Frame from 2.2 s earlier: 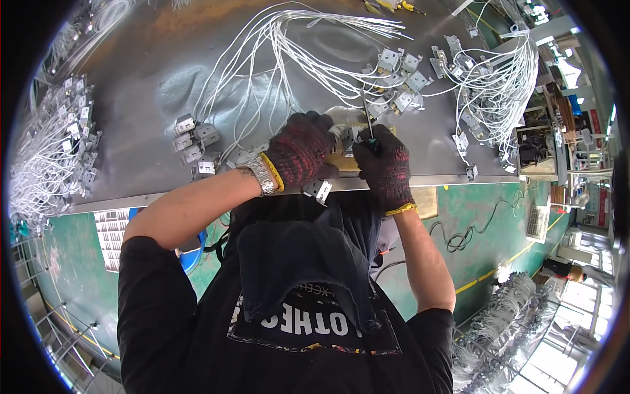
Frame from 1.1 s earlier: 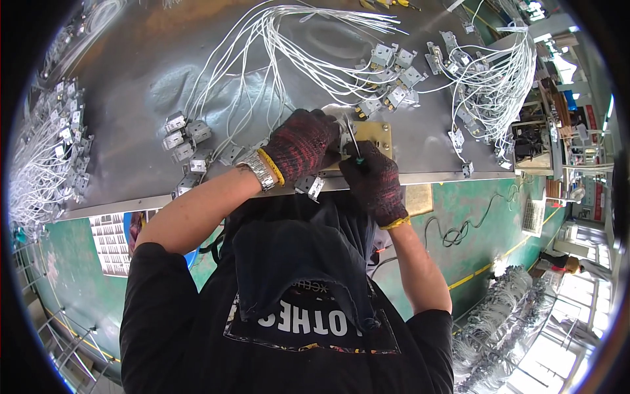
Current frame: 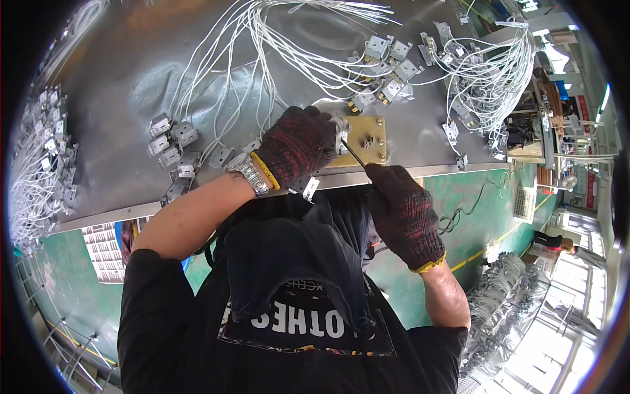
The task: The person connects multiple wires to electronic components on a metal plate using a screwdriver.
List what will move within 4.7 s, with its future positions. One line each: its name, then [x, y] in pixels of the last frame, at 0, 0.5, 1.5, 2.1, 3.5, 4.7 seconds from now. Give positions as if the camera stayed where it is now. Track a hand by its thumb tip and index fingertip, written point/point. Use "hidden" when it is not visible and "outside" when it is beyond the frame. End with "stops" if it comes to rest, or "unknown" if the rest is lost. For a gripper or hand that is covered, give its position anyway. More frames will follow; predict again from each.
green-handled screwdriver: [360, 162] [357, 157] [368, 114] [369, 92] [358, 118] [362, 135]
wired socket with metal bracket: [340, 135] [338, 131] [308, 145] [313, 155] hidden hidden
wired socket with metal bracket: hidden hidden hidden hidden [339, 117] [336, 136]
left hand: [327, 152]/[339, 129] [331, 149]/[337, 127] [319, 176]/[313, 143] [303, 171]/[301, 161] [325, 138]/[317, 116] [313, 134]/[317, 122]
right hand: [377, 191]/[372, 168] [374, 187]/[367, 166] [365, 132]/[376, 108] [361, 103]/[379, 83] [344, 136]/[345, 117] [343, 155]/[347, 137]

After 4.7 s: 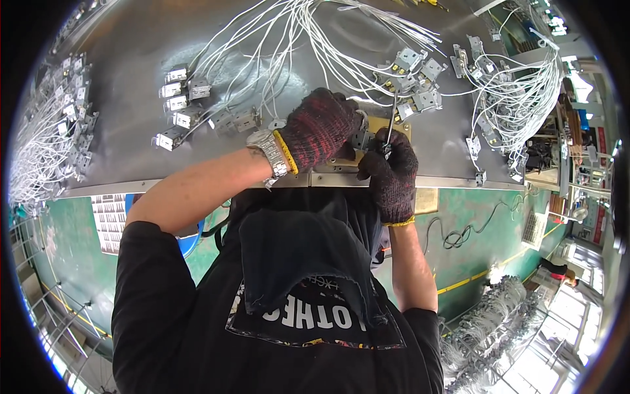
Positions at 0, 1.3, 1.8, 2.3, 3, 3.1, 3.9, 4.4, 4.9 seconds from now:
green-handled screwdriver: [389, 138] [381, 142] [393, 130] [381, 132] [372, 136] [373, 137] [385, 167] stops
wired socket with metal bracket: [362, 136] [360, 132] [356, 130] [357, 130] [359, 124] [359, 125] [365, 138] stops
left hand: [340, 131]/[345, 120] [350, 133]/[343, 126] [345, 144]/[354, 117] [342, 141]/[347, 122] [344, 142]/[348, 127] [343, 141]/[347, 125] [358, 151]/[368, 130] [359, 146]/[365, 130] [357, 153]/[366, 133]
right hand: [368, 156]/[374, 138] [368, 156]/[371, 144] [375, 142]/[377, 131] [364, 142]/[370, 130] [355, 145]/[360, 136] [356, 145]/[361, 136] [399, 195]/[397, 172] [396, 189]/[390, 170] [396, 187]/[392, 173]

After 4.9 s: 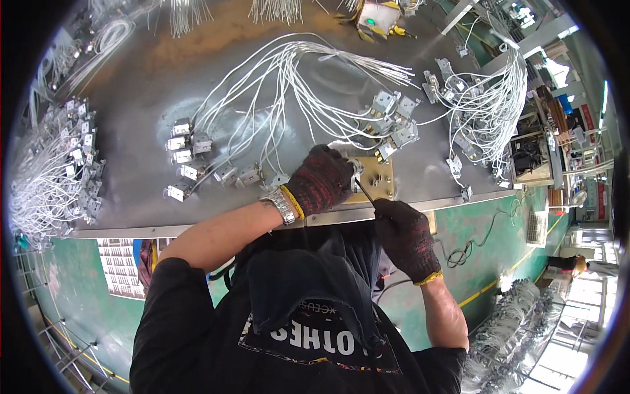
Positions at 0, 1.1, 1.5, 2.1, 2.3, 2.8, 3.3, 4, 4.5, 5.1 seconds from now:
green-handled screwdriver: [368, 197] [416, 144] [378, 171] [367, 172] [350, 178] [374, 192] [369, 197] [375, 189] [368, 163] [368, 167]
wired socket with metal bracket: [355, 175] [311, 185] hidden hidden hidden hidden hidden hidden hidden hidden
wired socket with metal bracket: hidden [391, 143] [348, 167] [343, 169] [340, 172] [352, 179] [353, 179] [352, 177] [320, 188] hidden
wired socket with metal bracket: hidden hidden hidden [366, 159] [366, 159] [366, 159] [366, 159] [366, 159] [357, 168] [346, 172]
left hand: [347, 190]/[352, 171] [323, 220]/[309, 188] [318, 188]/[328, 160] [327, 197]/[340, 160] [336, 196]/[345, 161] [346, 195]/[343, 170] [347, 189]/[341, 174] [349, 193]/[341, 173] [330, 208]/[313, 186] [324, 203]/[316, 176]
right hand: [383, 215]/[379, 203] [398, 149]/[396, 146] [357, 181]/[358, 176] [352, 182]/[358, 179] [342, 191]/[349, 185] [385, 219]/[383, 195] [385, 220]/[380, 203] [387, 216]/[384, 200] [364, 182]/[375, 159] [353, 182]/[354, 171]

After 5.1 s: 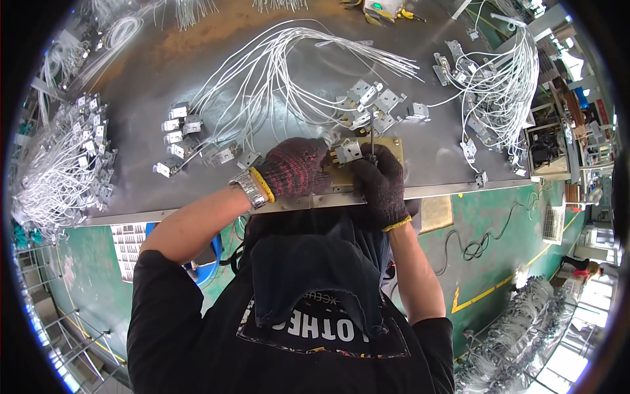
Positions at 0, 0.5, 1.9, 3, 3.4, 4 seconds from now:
green-handled screwdriver: [372, 148] [363, 150] [362, 170] [374, 177] [377, 178] [385, 108]
wired socket with metal bracket: [348, 152] [344, 150] [352, 150] [361, 157] [360, 157] [311, 168]
left hand: [327, 185]/[320, 158] [333, 180]/[325, 157] [346, 167]/[344, 144] [353, 165]/[351, 154] [355, 170]/[352, 152] [322, 189]/[300, 172]
right hand: [356, 162]/[358, 152] [352, 167]/[356, 152] [352, 191]/[350, 162] [390, 198]/[385, 182] [393, 200]/[388, 180] [376, 117]/[400, 91]

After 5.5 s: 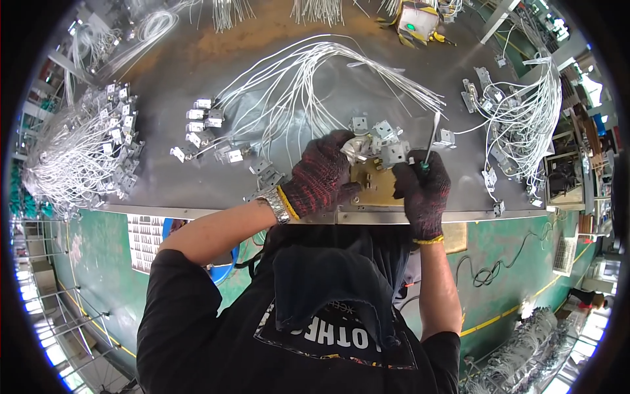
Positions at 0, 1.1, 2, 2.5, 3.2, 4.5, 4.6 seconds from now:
green-handled screwdriver: [429, 153] [417, 159] [401, 174] [390, 187] [399, 202] [395, 162] [382, 151]
wired socket with metal bracket: [356, 149] [341, 155] [376, 176] [382, 180] [385, 180] [366, 189] [359, 194]
left hand: [356, 189]/[364, 142] [346, 188]/[344, 150] [354, 207]/[368, 164] [373, 192]/[373, 173] [372, 191]/[384, 172] [368, 215]/[370, 182] [365, 224]/[361, 195]
right hand: [398, 167]/[408, 156] [388, 178]/[397, 168] [383, 186]/[391, 183] [385, 201]/[390, 189] [415, 228]/[410, 209] [389, 181]/[396, 156] [375, 159]/[382, 137]

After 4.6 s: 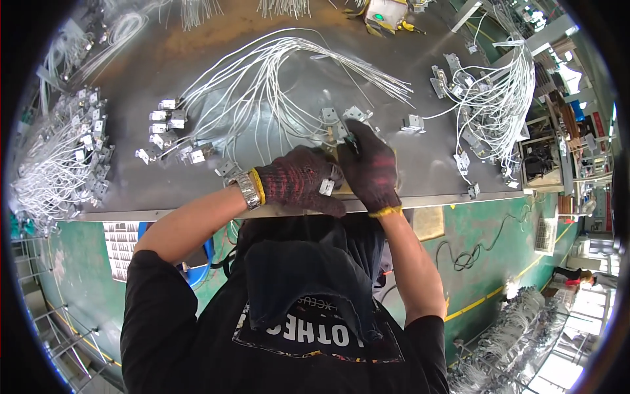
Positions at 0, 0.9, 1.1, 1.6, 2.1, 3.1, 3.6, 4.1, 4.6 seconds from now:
green-handled screwdriver: [349, 138] [396, 127] [369, 131] [373, 155] [364, 166] [370, 186] [369, 186] [367, 182] [381, 176]
wired socket with metal bracket: hidden [369, 139] [351, 146] [346, 161] [344, 166] [352, 165] [355, 165] [354, 163] [349, 163]
left hand: [336, 212]/[331, 184] [317, 195]/[312, 158] [315, 194]/[305, 154] [320, 191]/[331, 149] [321, 194]/[333, 156] [341, 181]/[352, 156] [344, 180]/[352, 155] [349, 176]/[350, 156] [346, 185]/[349, 150]
right hand: [343, 147]/[350, 124] [387, 137]/[394, 132] [366, 151]/[366, 145] [352, 169]/[356, 162] [349, 180]/[355, 172] [384, 210]/[379, 189] [384, 210]/[380, 191] [383, 208]/[377, 189] [384, 205]/[384, 183]

